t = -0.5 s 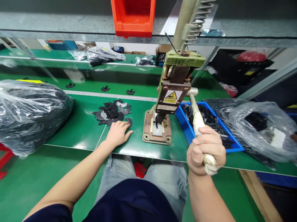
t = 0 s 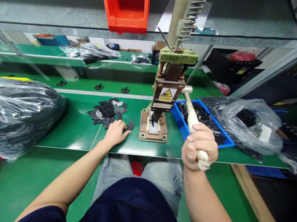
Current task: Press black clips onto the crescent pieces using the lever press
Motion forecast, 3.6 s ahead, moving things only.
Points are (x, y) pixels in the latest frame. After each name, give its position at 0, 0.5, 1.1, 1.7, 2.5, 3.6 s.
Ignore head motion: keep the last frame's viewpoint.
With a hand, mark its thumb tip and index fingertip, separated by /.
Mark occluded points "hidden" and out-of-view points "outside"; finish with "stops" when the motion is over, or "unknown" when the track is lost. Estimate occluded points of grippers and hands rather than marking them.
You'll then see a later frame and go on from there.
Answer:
tape-wrapped press lever: (193, 120) (193, 120) (193, 120) (193, 119) (244, 85) (252, 81)
dark gray crescent piece: (131, 125) (136, 125) (146, 116) (148, 117) (145, 119) (148, 133)
crescent piece with black clip: (153, 120) (153, 120) (153, 120) (153, 120) (153, 120) (156, 139)
left hand: (130, 131)/(126, 130) (135, 125)/(133, 124) (149, 118)/(143, 120) (151, 120)/(145, 121) (150, 120)/(143, 123) (150, 136)/(145, 133)
right hand: (189, 144)/(191, 147) (189, 145)/(191, 147) (190, 146)/(191, 148) (192, 145)/(192, 148) (228, 110)/(259, 83) (153, 142)/(151, 142)

